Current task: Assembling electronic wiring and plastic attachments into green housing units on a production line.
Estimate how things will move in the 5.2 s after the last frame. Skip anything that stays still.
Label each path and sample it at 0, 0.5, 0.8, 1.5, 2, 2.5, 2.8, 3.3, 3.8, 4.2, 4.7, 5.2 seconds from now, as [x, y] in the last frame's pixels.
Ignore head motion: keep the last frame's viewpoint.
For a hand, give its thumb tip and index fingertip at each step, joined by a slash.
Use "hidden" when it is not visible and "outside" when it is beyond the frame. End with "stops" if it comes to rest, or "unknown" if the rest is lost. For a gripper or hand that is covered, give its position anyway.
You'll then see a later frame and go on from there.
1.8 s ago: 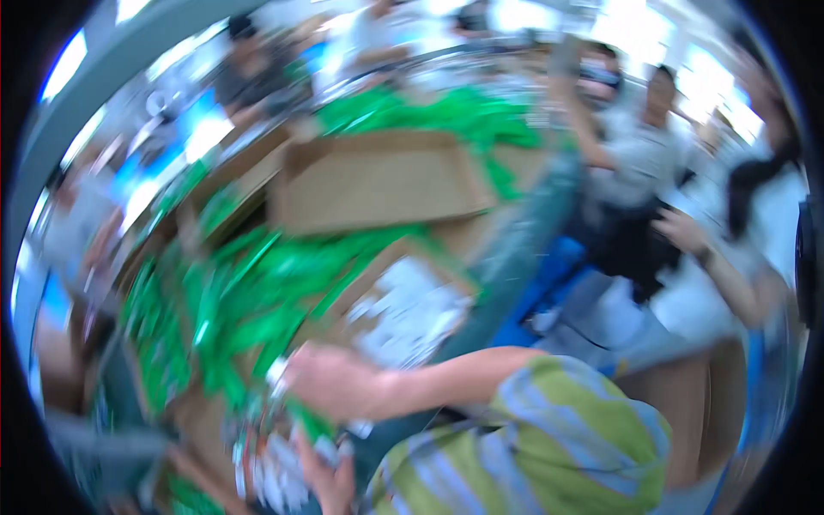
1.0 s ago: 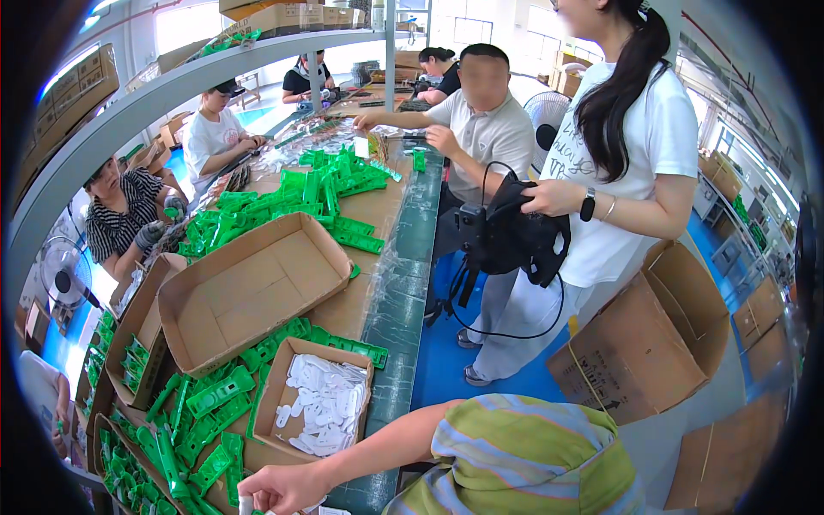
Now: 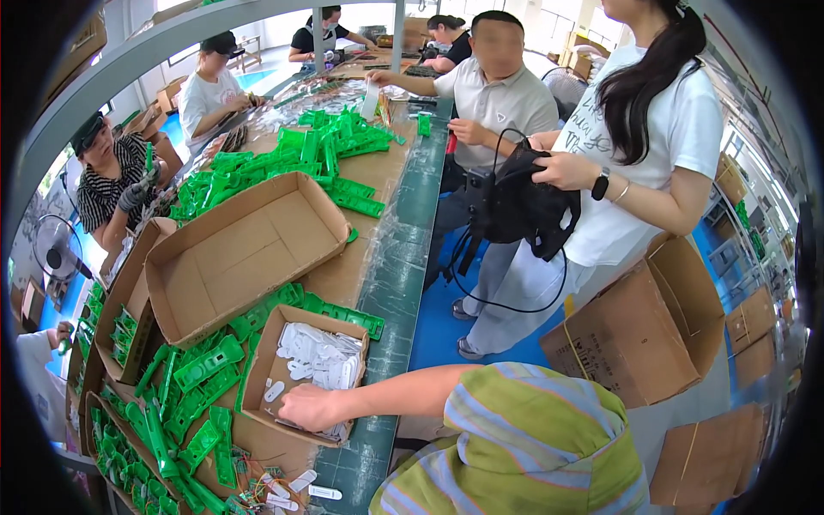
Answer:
green plastic housing: [200, 445] [200, 445] [200, 445] [168, 442] [245, 510] outside outside outside outside outside outside outside
white oval plastic piece: hidden hidden hidden [299, 377] [268, 495] [286, 511] outside outside outside outside outside outside
circuit board with wires and white module: hidden hidden hidden hidden hidden hidden hidden hidden hidden [248, 494] [241, 511] [244, 513]
left hand: outside outside outside [190, 459]/[178, 445] outside/[236, 503] outside outside outside outside outside outside outside
right hand: [305, 423]/[297, 416] [293, 412]/[289, 409] [306, 415]/[304, 413] [305, 383]/[290, 384] [266, 490]/[258, 485] [292, 513]/[284, 506] outside outside [238, 476]/[229, 477] [258, 490]/[243, 490] [261, 510]/[231, 505] [249, 506]/[235, 502]

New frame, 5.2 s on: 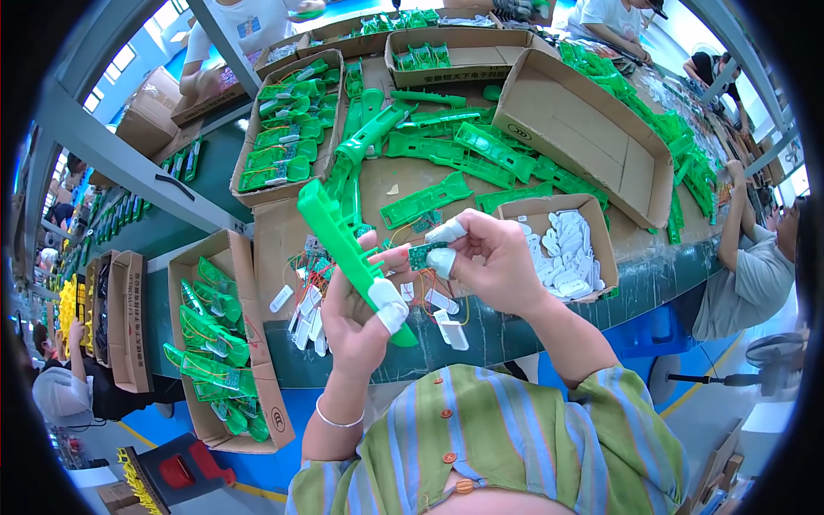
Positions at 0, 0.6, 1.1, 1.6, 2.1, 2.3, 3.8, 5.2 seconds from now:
green plastic housing: [353, 260] [369, 268] [360, 264] [366, 268] [372, 270] [378, 275] stops
white oval plastic piece: [388, 300] [360, 304] [358, 305] [361, 302] [363, 321] [366, 327] [366, 312] [366, 325]
circuit board with wires and white module: [426, 255] [383, 305] [381, 305] [383, 303] [387, 317] [391, 325] [387, 316] [390, 324]
left hand: [400, 305]/[368, 236] [357, 307]/[373, 277] [354, 303]/[374, 276] [359, 305]/[375, 279] [396, 322]/[384, 285] [397, 329]/[388, 295] [364, 319]/[377, 287] [395, 328]/[393, 297]
right hand: [440, 257]/[436, 240] [401, 303]/[398, 289] [402, 303]/[387, 291] [410, 328]/[398, 306] [429, 315]/[425, 294] [420, 329]/[414, 296] [415, 342]/[409, 323] [434, 321]/[430, 283]

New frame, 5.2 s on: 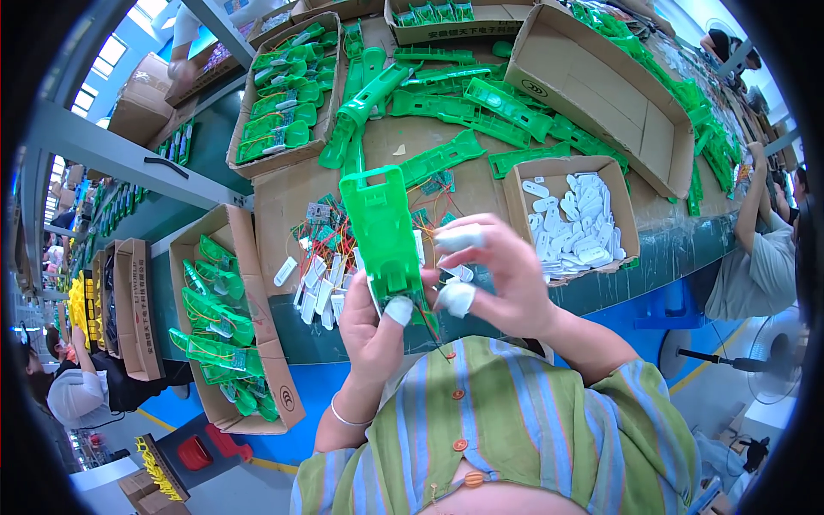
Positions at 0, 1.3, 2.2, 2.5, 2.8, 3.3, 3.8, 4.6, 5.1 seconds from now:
green plastic housing: [388, 245] [316, 224] [373, 246] [373, 242] [383, 264] [406, 269] [436, 297] [249, 336] hidden
green plastic housing: [438, 160] [438, 160] [438, 160] [438, 160] [438, 160] [438, 160] [438, 160] [432, 164] [416, 147]
white oval plastic piece: [375, 299] [320, 258] [387, 308] [383, 298] [362, 301] [382, 304] [413, 335] hidden hidden
circuit board with wires and white module: [400, 296] [340, 260] [409, 300] [404, 289] [387, 305] [410, 313] [436, 342] [274, 359] hidden
left hand: [406, 301]/[403, 266] [318, 259]/[320, 229] [424, 311]/[400, 264] [424, 306]/[396, 258] [364, 302]/[410, 272] [373, 295]/[427, 280] [437, 353]/[437, 286] [280, 365]/[248, 328] [224, 274]/[194, 259]
right hand: [449, 292]/[444, 251] [431, 333]/[426, 336] [422, 316]/[426, 282] [424, 305]/[422, 273] [468, 250]/[455, 231] [475, 234]/[483, 223] [452, 234]/[443, 219] [462, 154]/[439, 129] [445, 181]/[426, 153]

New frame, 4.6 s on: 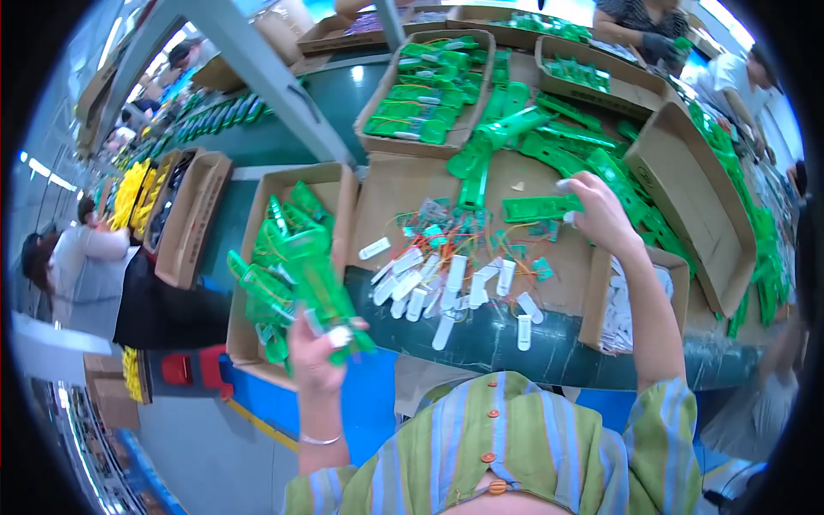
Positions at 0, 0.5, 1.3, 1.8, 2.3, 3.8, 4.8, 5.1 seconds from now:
green plastic housing: [541, 209] [539, 190] [484, 278] [481, 262] [477, 229] [496, 290] [410, 242] [404, 236]
white oval plastic piece: hidden hidden hidden [564, 280] [513, 284] [502, 328] [425, 280] [420, 271]
circuit board with wires and white module: hidden hidden hidden hidden hidden hidden [564, 182] [595, 158]
left hand: [343, 332]/[323, 286] [325, 227]/[300, 201] [488, 335]/[480, 291] [472, 308]/[475, 301] [478, 305]/[464, 270] [507, 344]/[484, 281] [435, 285]/[422, 247] [427, 279]/[410, 237]
right hand: [567, 210]/[557, 181] [553, 229]/[542, 198] [601, 263]/[600, 261] [562, 300]/[563, 285] [511, 305]/[514, 291] [508, 328]/[513, 315] [582, 189]/[588, 186] [599, 172]/[606, 168]

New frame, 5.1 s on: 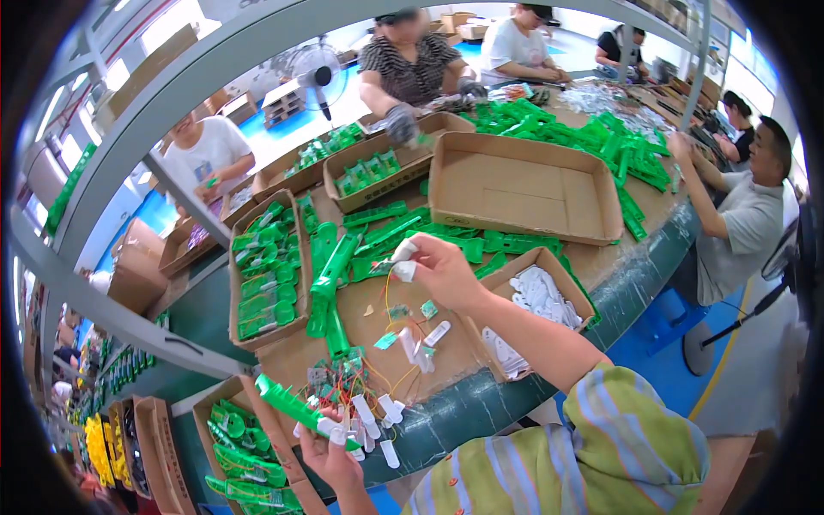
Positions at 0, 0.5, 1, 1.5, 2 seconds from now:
green plastic housing: [303, 412] [283, 420] [290, 434] [295, 381] [328, 390]
white oval plastic piece: [330, 429] [315, 442] [316, 455] [318, 406] [329, 420]
circuit board with wires and white module: [384, 267] [428, 260] [409, 316] [358, 372] [343, 413]
left hand: [337, 432]/[308, 410] [323, 435]/[302, 414] [317, 456]/[298, 429] [321, 411]/[314, 374] [319, 426]/[332, 389]
right hand: [395, 273]/[397, 266] [425, 258]/[420, 247] [421, 305]/[415, 298] [370, 366]/[364, 353] [356, 404]/[349, 392]

